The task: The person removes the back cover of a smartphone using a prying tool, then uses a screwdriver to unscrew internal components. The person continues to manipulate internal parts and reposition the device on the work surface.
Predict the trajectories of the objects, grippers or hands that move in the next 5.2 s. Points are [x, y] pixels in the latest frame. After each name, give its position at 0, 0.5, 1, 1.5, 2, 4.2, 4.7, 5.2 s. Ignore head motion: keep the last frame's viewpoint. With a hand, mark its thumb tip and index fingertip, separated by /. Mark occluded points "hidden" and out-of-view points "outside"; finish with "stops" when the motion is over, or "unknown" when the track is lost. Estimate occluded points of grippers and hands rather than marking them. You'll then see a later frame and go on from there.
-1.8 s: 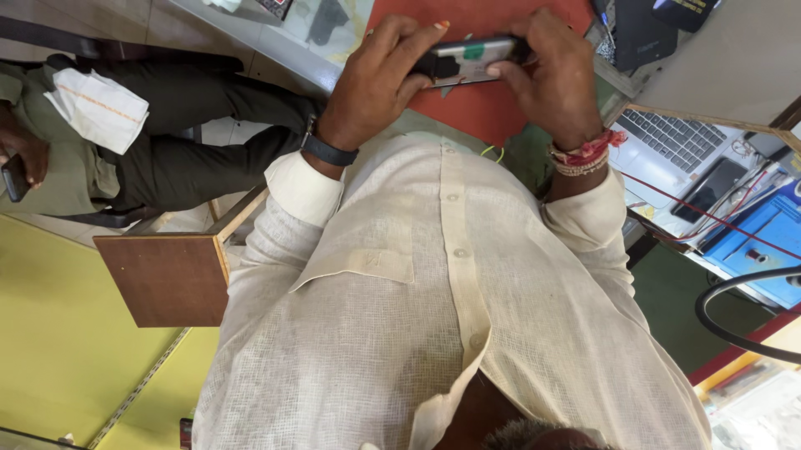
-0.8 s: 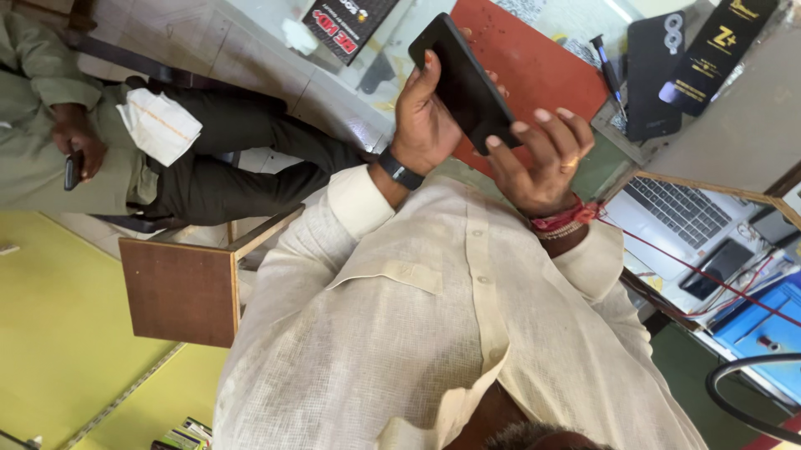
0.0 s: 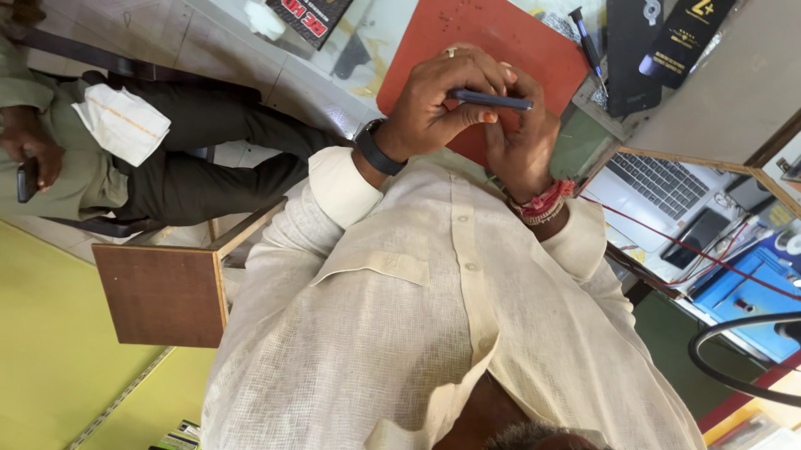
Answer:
black smartphone without back cover: [488, 99] [468, 70] [459, 78] [428, 58] [441, 48] [471, 106] [448, 119] [435, 125]
metal SIM ejector pin: hidden hidden hidden hidden hidden hidden [698, 203] [600, 218]
left hand: [503, 121]/[492, 102] [498, 94]/[477, 27] [479, 89]/[466, 28] [435, 65]/[443, 17] [435, 36]/[469, 14] [469, 92]/[476, 72] [449, 107]/[464, 75] [436, 146]/[436, 94]
right hand: [486, 103]/[511, 70] [473, 119]/[486, 103] unknown

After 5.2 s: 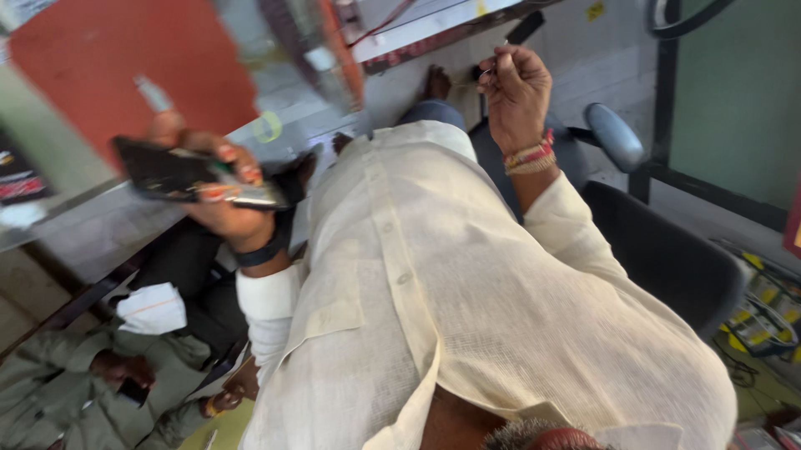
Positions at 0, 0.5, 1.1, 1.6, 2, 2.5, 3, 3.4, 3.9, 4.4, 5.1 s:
black smartphone without back cover: [200, 177] [224, 211] [239, 213] [245, 203] [252, 200] [255, 194] [265, 189] [230, 185] [250, 181] [264, 198] [256, 189]
metal SIM ejector pin: [494, 60] [334, 157] [249, 205] [239, 190] [239, 192] [266, 170] [281, 170] [321, 124] hidden hidden [344, 124]
left hand: [213, 200]/[178, 148] [276, 225]/[183, 171] [282, 208]/[192, 188] [286, 202]/[200, 176] [286, 200]/[203, 171] [280, 203]/[202, 166] [289, 200]/[215, 160] [270, 193]/[189, 165] [284, 202]/[207, 168] [283, 209]/[218, 172] [279, 207]/[216, 163]
right hand: [505, 57]/[502, 52] [339, 160]/[335, 161] [248, 200]/[257, 206] [245, 196]/[274, 197] [240, 198]/[270, 197] [271, 175]/[266, 166] [282, 166]/[292, 169] [323, 128]/[336, 134] [293, 143]/[292, 138] [267, 159]/[260, 143] [266, 155]/[253, 149]

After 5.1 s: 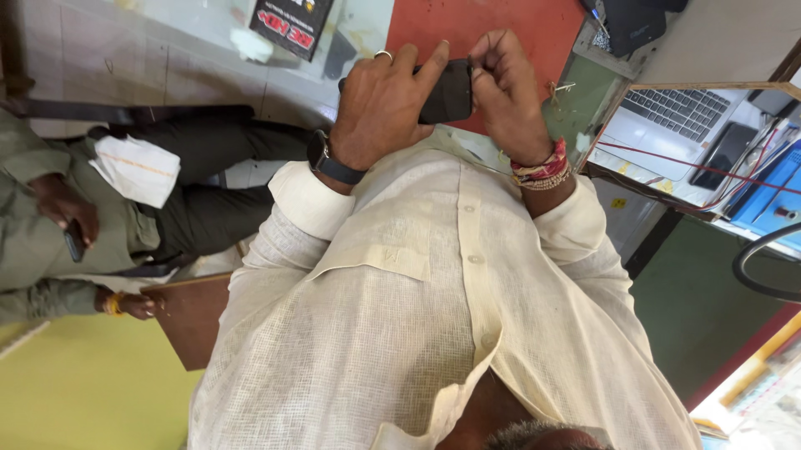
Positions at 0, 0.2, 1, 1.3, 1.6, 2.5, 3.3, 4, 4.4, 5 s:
black smartphone without back cover: [438, 91] [432, 83] [438, 63] [439, 62] [441, 55] [462, 32] [427, 33] [422, 41] [423, 42] [428, 45]
small SIM card tray: hidden hidden [470, 47] [490, 28] [498, 12] hidden [505, 5] stops
left hand: [429, 123]/[442, 42] [419, 114]/[434, 36] [429, 96]/[438, 17] [423, 93]/[434, 10] [444, 93]/[431, 3] [469, 57]/outside [377, 4]/outside [388, 5]/[392, 8] [398, 4]/[391, 5] [408, 12]/[390, 10]
right hand: [475, 69]/[475, 55] [473, 63]/[469, 55] [475, 39]/[468, 35] [501, 21]/[494, 18] [514, 1]/outside [488, 58]/[510, 6] [463, 73]/[476, 47] [488, 61]/[487, 53] [488, 66]/[487, 59] [491, 76]/[487, 65]

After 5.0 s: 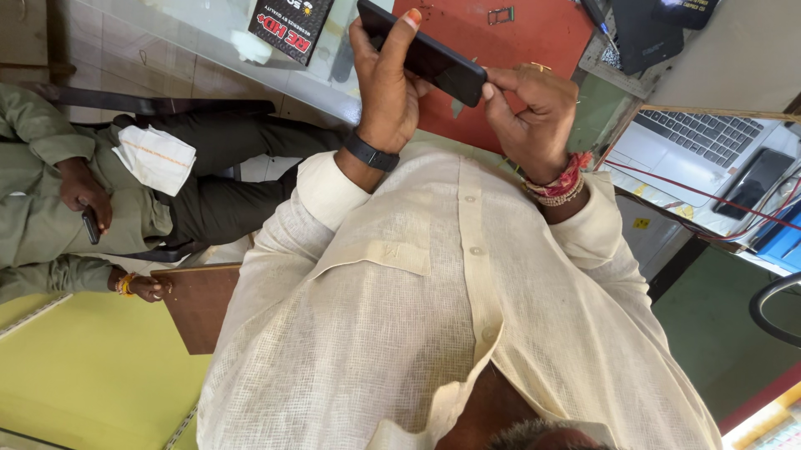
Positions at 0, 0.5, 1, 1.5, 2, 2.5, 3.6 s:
black smartphone without back cover: [425, 54] [430, 57] [429, 63] [440, 57] [445, 58] [463, 69] [487, 99]
left hand: [406, 20]/[390, 18] [414, 27]/[396, 17] [431, 35]/[397, 8] [455, 37]/[429, 6] [428, 20]/outside [474, 45]/outside [495, 102]/[492, 34]
right hand: [487, 85]/[483, 75] [490, 85]/[491, 79] [489, 98]/[485, 85] [481, 95]/[481, 83] [469, 74]/[464, 46] [492, 70]/[494, 40] [520, 114]/[511, 99]

